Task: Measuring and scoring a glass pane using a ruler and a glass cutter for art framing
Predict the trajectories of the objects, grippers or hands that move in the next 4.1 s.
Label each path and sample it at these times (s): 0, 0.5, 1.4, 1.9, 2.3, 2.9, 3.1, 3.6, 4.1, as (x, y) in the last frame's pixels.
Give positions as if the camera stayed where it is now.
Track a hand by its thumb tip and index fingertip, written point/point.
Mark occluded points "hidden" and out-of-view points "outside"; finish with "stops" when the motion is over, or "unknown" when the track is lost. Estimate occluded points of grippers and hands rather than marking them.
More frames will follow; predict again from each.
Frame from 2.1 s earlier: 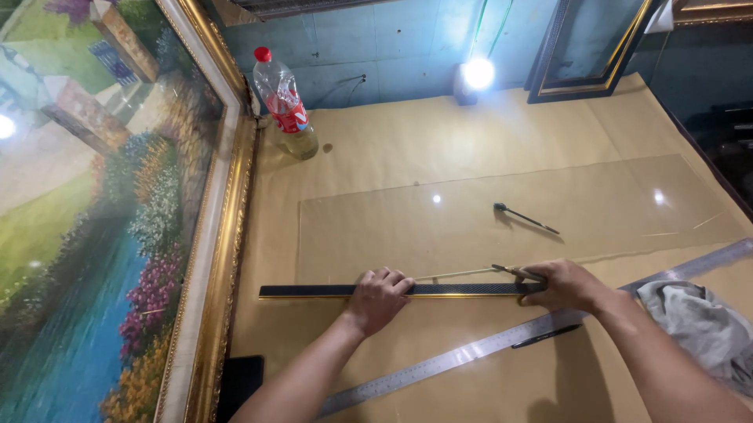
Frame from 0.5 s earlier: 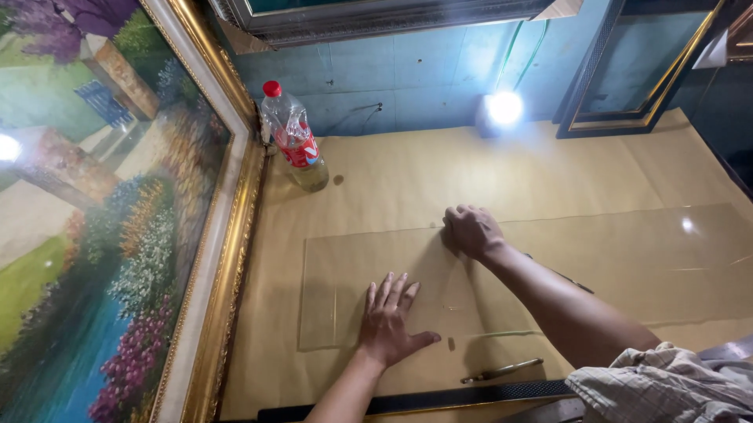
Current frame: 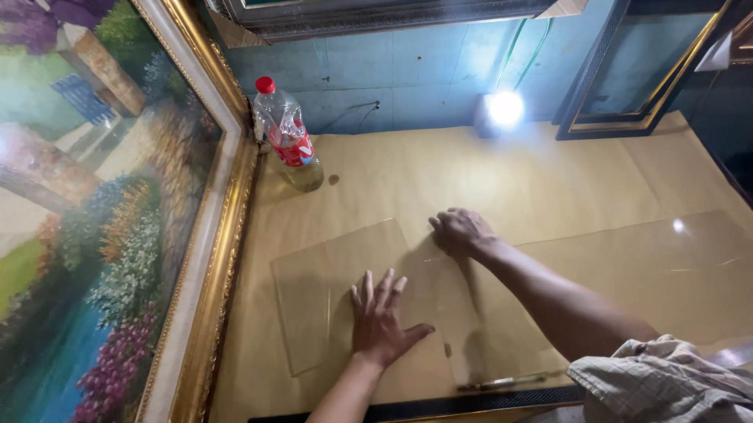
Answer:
long clear glass pane: (594, 286) (602, 295) (611, 285) stops
small square glass piece: (347, 294) (351, 292) (361, 301) (357, 303) (359, 296) (437, 310) (462, 325) (479, 283) (451, 233)
left hand: (433, 327)/(404, 279) (411, 335)/(404, 294) (317, 307)/(283, 299) (306, 298)/(282, 308) (300, 303)/(301, 297) (389, 319)/(437, 297) (399, 314)/(425, 308) (369, 271)/(386, 278) (361, 268)/(358, 226)
right hand: (432, 218)/(443, 230) (461, 258)/(467, 234) (452, 302)/(444, 287) (431, 311)/(430, 300) (446, 301)/(446, 292) (524, 272)/(476, 266) (585, 265)/(522, 258) (579, 300)/(552, 275) (577, 238)/(545, 207)

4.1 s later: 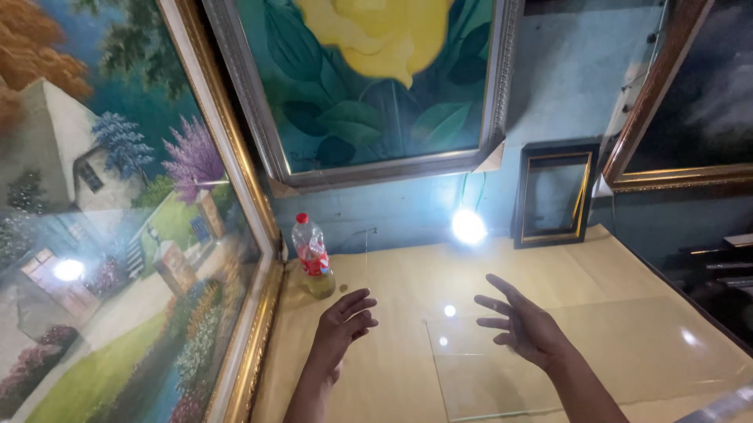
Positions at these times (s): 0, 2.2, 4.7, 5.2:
right hand: (507, 290)/(489, 278) (394, 179)/(392, 184) (427, 215)/(441, 204) (460, 358)/(461, 349)

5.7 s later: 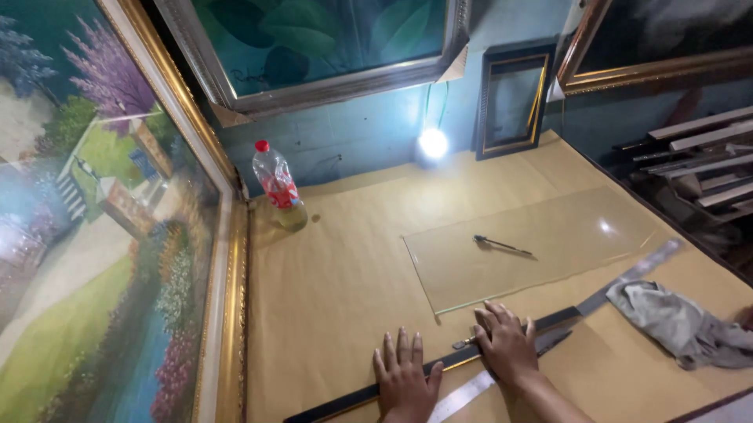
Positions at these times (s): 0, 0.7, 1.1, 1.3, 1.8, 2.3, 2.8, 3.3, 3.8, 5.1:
black and gold frame moulding strip: (445, 363) (445, 363) (445, 363) (445, 363) (445, 363) (450, 360) (459, 357) (476, 349) stops
long steel ruler: (541, 343) (541, 343) (541, 343) (541, 343) (541, 343) (541, 343) (541, 343) (541, 343) (553, 334) (593, 254)
long clear glass pane: (529, 249) (529, 249) (544, 241) (546, 241) (525, 251) stops
left hand: (442, 364)/(418, 334) (451, 355)/(428, 330) (487, 309)/(469, 291) (506, 299)/(476, 281) (471, 317)/(440, 299) (442, 358)/(427, 342) (453, 375)/(444, 361) (472, 367)/(462, 350) (495, 399)/(478, 372) (453, 316)/(436, 311)
right hand: (476, 328)/(476, 313) (493, 325)/(488, 315) (514, 285)/(510, 269) (512, 290)/(510, 268) (486, 310)/(483, 284) (502, 333)/(497, 322) (508, 352)/(498, 332) (519, 348)/(509, 330) (521, 363)/(510, 354) (542, 271)/(546, 272)

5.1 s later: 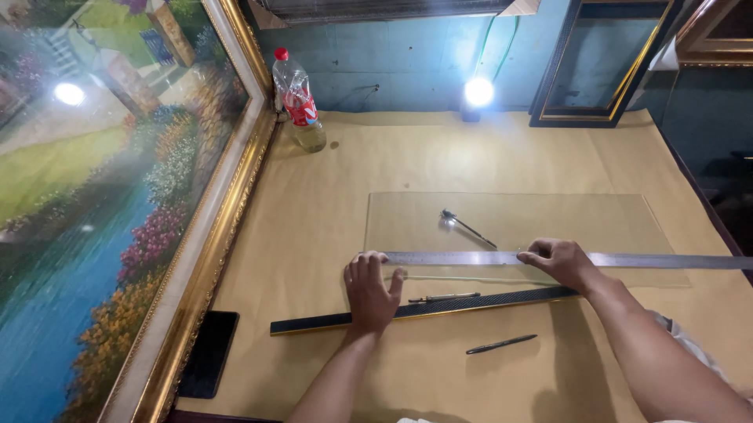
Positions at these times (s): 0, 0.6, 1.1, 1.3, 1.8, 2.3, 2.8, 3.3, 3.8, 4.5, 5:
long steel ruler: (594, 260) (590, 256) (571, 263) (566, 269) (567, 277) (561, 275) (564, 274) (563, 273) stops
black pen: (501, 344) (501, 344) (501, 344) (501, 344) (501, 344) (491, 341) (498, 308) (512, 248) (495, 242) (490, 244) (490, 245)
long clear glass pane: (518, 237) (514, 236) (487, 237) stops
left hand: (400, 270)/(385, 260) (413, 253)/(398, 232) (344, 260)/(329, 252) (352, 270)/(332, 267) (362, 271)/(331, 268) stops
right hand: (522, 258)/(528, 261) (509, 271)/(505, 251) (497, 275)/(497, 259) (500, 282)/(497, 262) (501, 281)/(499, 265) (497, 353)/(499, 328) (498, 312)/(501, 306) (490, 242)/(492, 236) (473, 248)/(472, 251) stops

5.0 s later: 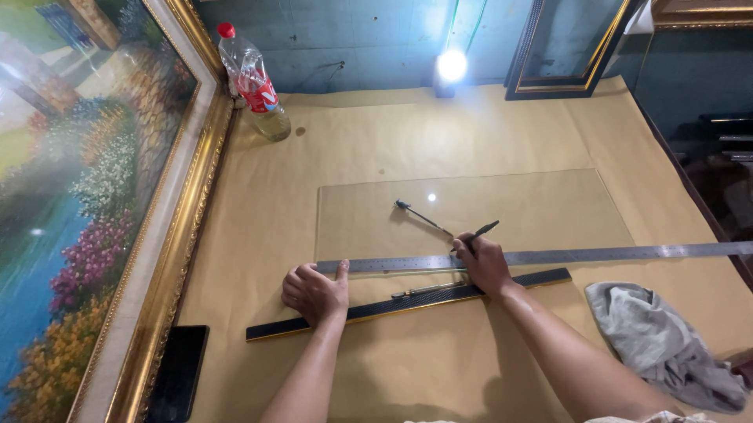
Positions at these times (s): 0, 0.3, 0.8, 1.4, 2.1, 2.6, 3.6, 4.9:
long steel ruler: (551, 256) (551, 256) (553, 256) (554, 257) (567, 256) (560, 224) (541, 179) (542, 176)
black pen: (475, 236) (475, 236) (498, 229) (465, 255) (520, 260) (516, 242) (489, 169) (469, 174)
thin dark swab brush: (424, 219) (424, 219) (424, 219) (433, 235) (437, 327) stops
left hand: (344, 269)/(311, 269) (345, 268)/(312, 269) (344, 270)/(312, 270) (343, 269)/(311, 270) (344, 267)/(309, 267) (346, 237)/(313, 233) (345, 201)/(318, 202) (345, 199)/(319, 201)
right hand: (454, 243)/(454, 244) (456, 244)/(455, 245) (484, 226)/(476, 220) (455, 259)/(457, 243) (507, 263)/(506, 242) (502, 235)/(499, 224) (467, 162)/(462, 165) (450, 169)/(448, 178)

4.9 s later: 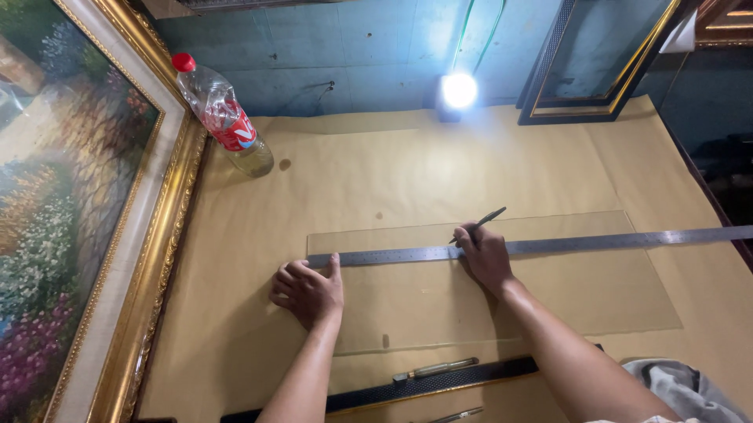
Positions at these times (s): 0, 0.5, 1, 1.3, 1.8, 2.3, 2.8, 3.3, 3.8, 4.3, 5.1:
black and gold frame moulding strip: (418, 385) (418, 385) (418, 385) (418, 385) (418, 385) (418, 385) (418, 385) (418, 385) (418, 385) (413, 390) (442, 268)
long steel ruler: (571, 243) (568, 244) (569, 247) (573, 248) (594, 259) (665, 268) (690, 402) outside outside outside outside
brass glass cutter: (437, 369) (437, 369) (437, 369) (437, 369) (437, 369) (437, 369) (437, 369) (437, 369) (437, 369) (437, 369) (406, 385)
black pen: (479, 224) (474, 226) (474, 229) (525, 216) (526, 262) (592, 265) (609, 387) outside outside (538, 406) (475, 373)
left hand: (334, 261)/(303, 266) (334, 262)/(303, 267) (333, 262)/(302, 268) (334, 263)/(302, 269) (396, 292)/(374, 259) (398, 263)/(375, 261) (372, 381)/(357, 379) outside outside outside/(359, 397) (406, 419)/(404, 417)
right hand: (459, 229)/(456, 237) (454, 232)/(453, 239) (454, 233)/(452, 236) (502, 210)/(496, 207) (513, 269)/(509, 264) (540, 260)/(551, 259) (543, 379)/(594, 387) outside outside (530, 406)/(524, 382) (462, 372)/(472, 345)

